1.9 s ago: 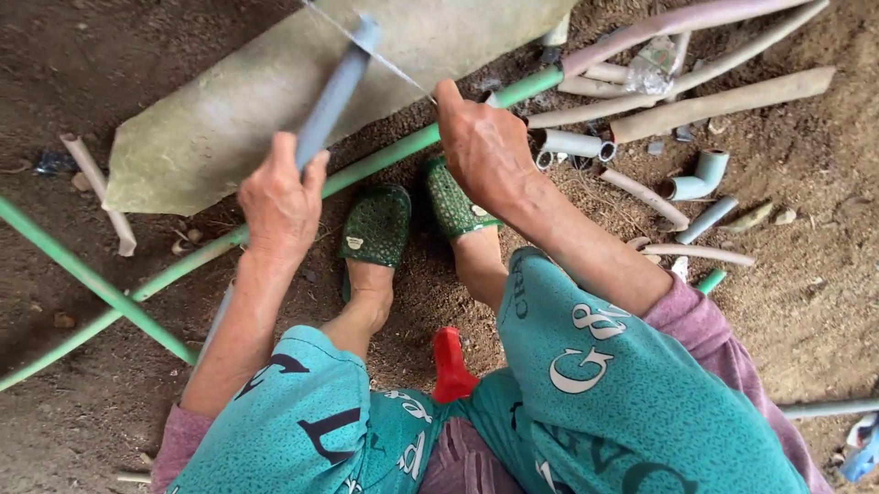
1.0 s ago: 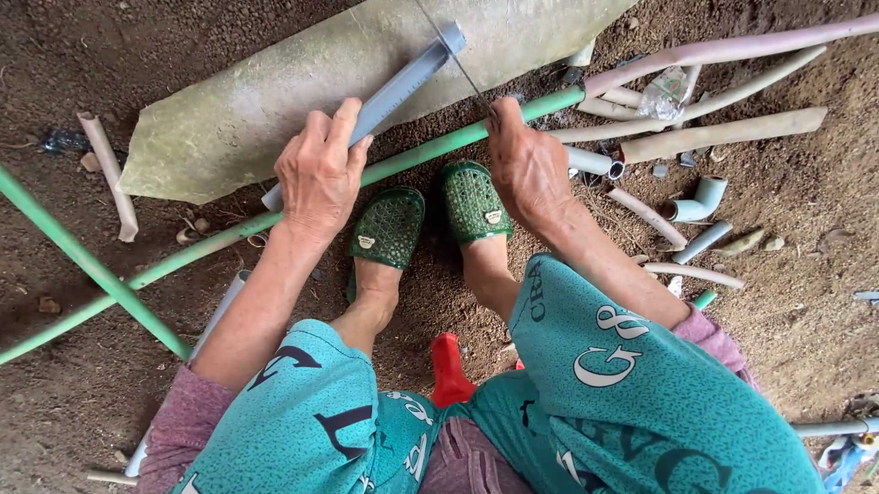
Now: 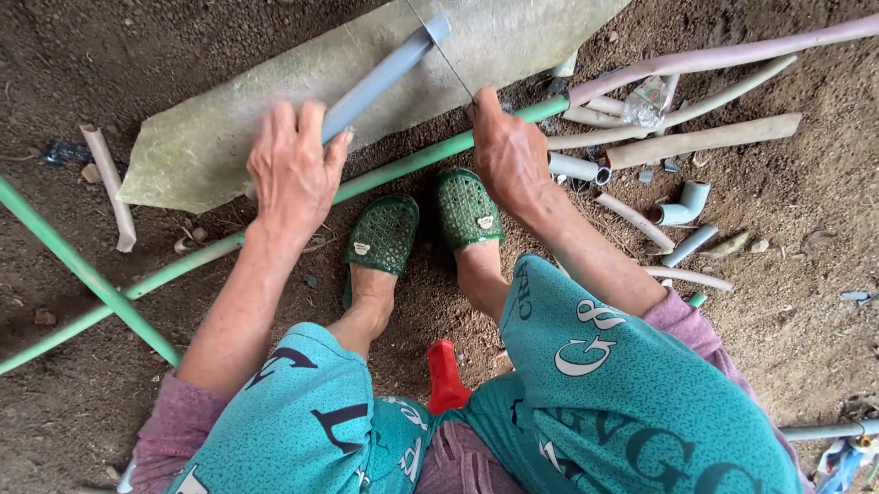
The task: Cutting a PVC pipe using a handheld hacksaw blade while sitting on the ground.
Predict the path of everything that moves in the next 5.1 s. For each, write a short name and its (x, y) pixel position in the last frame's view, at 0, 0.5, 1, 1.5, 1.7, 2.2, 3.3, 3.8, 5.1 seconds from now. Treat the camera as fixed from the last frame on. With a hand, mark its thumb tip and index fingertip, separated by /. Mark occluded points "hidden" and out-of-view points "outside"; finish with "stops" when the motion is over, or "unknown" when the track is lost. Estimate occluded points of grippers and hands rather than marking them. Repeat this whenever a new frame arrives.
short gray-blue PVC pipe: (349, 107) (337, 87) (354, 94) (349, 92) (347, 87) (337, 89) (323, 112) (328, 115) (328, 98)
hacksaw blade with pipe handle: (448, 62) (449, 51) (437, 38) (426, 22) (431, 32) outside (404, 16) (415, 32) (436, 52)
left hand: (347, 120)/(324, 119) (400, 37)/(404, 11) (412, 49)/(411, 20) (408, 43)/(401, 20) (406, 43)/(398, 23) (411, 47)/(397, 30) (396, 54)/(383, 47) (391, 59)/(372, 54) (372, 66)/(358, 36)
right hand: (482, 103)/(484, 115) (473, 96)/(477, 110) (468, 84)/(471, 94) (464, 79)/(463, 88) (466, 87)/(466, 100) (473, 98)/(460, 99) (447, 88)/(438, 92) (446, 88)/(448, 95) (471, 111)/(471, 113)

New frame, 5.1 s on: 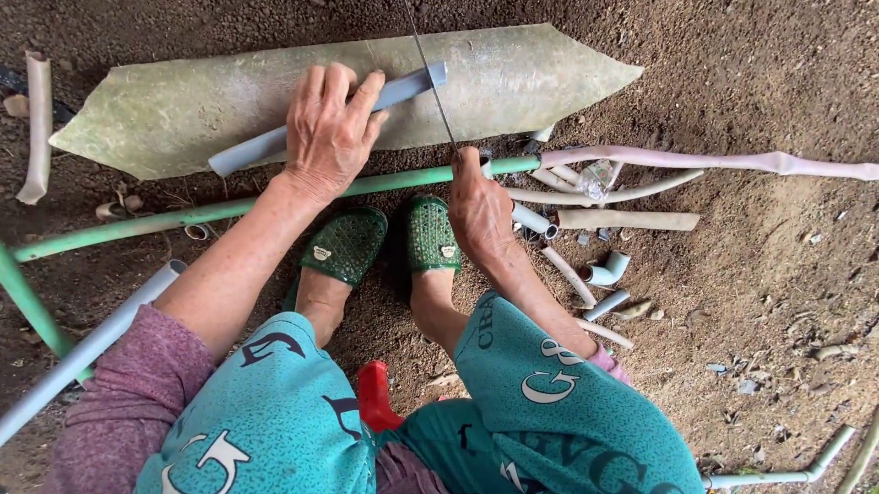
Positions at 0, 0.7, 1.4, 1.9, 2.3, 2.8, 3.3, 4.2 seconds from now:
short gray-blue PVC pipe: (330, 121) (327, 130) (320, 119) (333, 136) (362, 125) (392, 119) (393, 111) (362, 109)
hacksaw blade with pipe handle: (439, 106) (433, 112) (433, 108) (431, 102) (464, 91) (487, 88) (467, 71) (463, 69)
left hand: (379, 102)/(376, 74) (381, 96)/(385, 78) (372, 81)/(375, 62) (387, 106)/(393, 86) (360, 127)/(360, 109) (372, 107)/(370, 100) (458, 86)/(447, 80) (450, 84)/(432, 75)
right hand: (460, 164)/(459, 165) (460, 170)/(460, 175) (463, 166)/(460, 171) (452, 155)/(451, 164) (477, 161)/(476, 149) (473, 172)/(499, 156) (482, 140)/(480, 132) (487, 148)/(477, 150)

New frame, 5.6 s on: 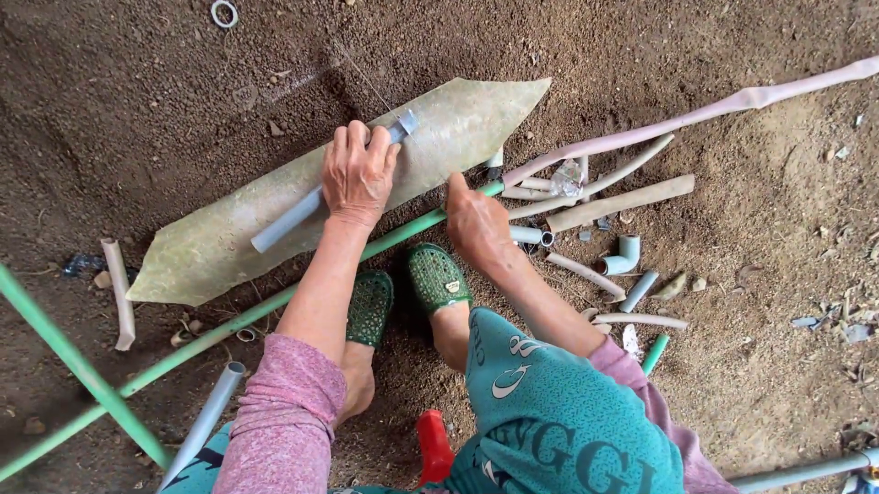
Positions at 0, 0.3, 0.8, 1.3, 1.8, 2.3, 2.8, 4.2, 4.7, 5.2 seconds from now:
hacksaw blade with pipe handle: (418, 144) (408, 134) (416, 144) (423, 154) (403, 128) (401, 126) (416, 147) (428, 158) stops
right hand: (455, 197)/(450, 199) (451, 183)/(441, 188) (453, 190)/(444, 194) (457, 196)/(449, 201) (446, 181)/(436, 184) (444, 180)/(432, 182) (455, 195)/(444, 199) (459, 211)/(463, 217) (463, 210)/(454, 211) (459, 208)/(451, 213)

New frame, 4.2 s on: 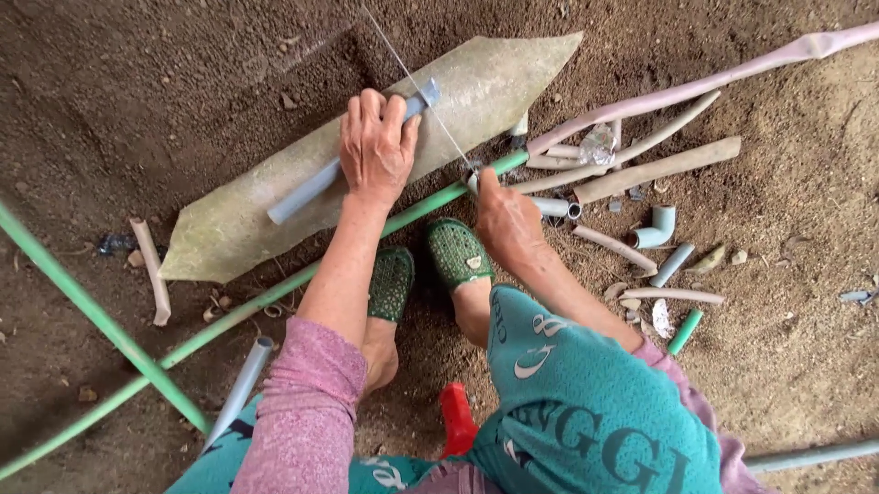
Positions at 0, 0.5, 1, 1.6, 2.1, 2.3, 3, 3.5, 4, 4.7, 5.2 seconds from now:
hacksaw blade with pipe handle: (448, 134) (443, 138) (441, 134) (446, 144) (459, 154) (447, 139) (459, 154) (455, 150) (457, 148) (454, 137) (456, 147)
left hand: (413, 115)/(398, 125) (416, 121)/(395, 133) (414, 119)/(395, 132) (417, 121)/(398, 134) (420, 119)/(399, 132) (423, 121)/(398, 133) (420, 117)/(397, 128) (416, 117)/(398, 116) (418, 118)/(401, 115) (419, 120)/(406, 117) (411, 118)/(400, 104)
right hand: (482, 190)/(486, 195) (486, 189)/(477, 190) (481, 187)/(473, 192) (486, 195)/(475, 194) (497, 209)/(490, 208) (482, 190)/(473, 190) (503, 206)/(491, 209) (490, 202)/(480, 202) (482, 207)/(478, 209) (483, 195)/(480, 194) (488, 206)/(486, 206)

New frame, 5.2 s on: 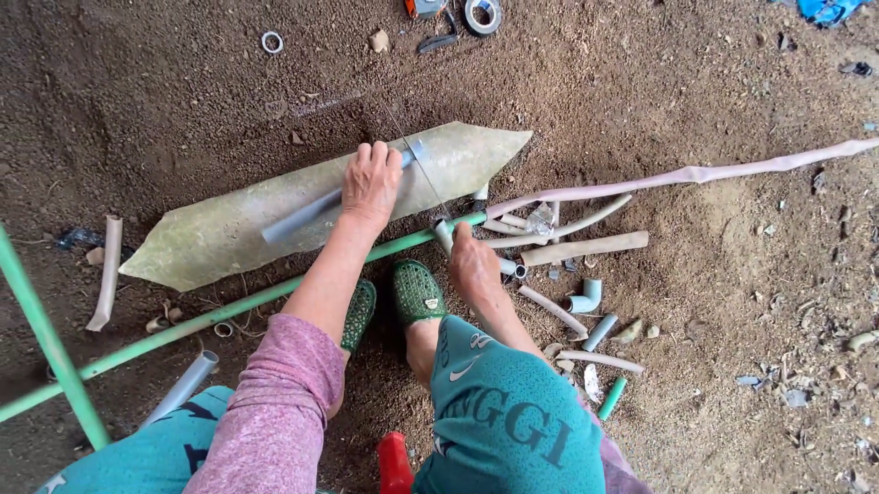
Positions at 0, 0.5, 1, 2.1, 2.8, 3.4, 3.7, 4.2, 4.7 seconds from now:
short gray-blue PVC pipe: (343, 193) (337, 190) (336, 193) (337, 206) (331, 204) (333, 203) (329, 206) stops
hacksaw blade with pipe handle: (434, 189) (432, 200) (428, 191) (416, 181) (423, 198) (412, 179) (410, 181) (425, 207) (418, 192)
left hand: (397, 167)/(391, 154) (387, 167)/(389, 158) (384, 170)/(388, 160) (381, 184)/(385, 170) (378, 183)/(379, 167) (374, 183)/(378, 171) stops
right hand: (454, 241)/(453, 241) (448, 248)/(446, 248) (450, 240)/(446, 240) (445, 234)/(438, 234) (443, 239)/(437, 242) (440, 233)/(433, 228) (438, 231)/(431, 225) (447, 245)/(442, 248) (444, 235)/(436, 235)

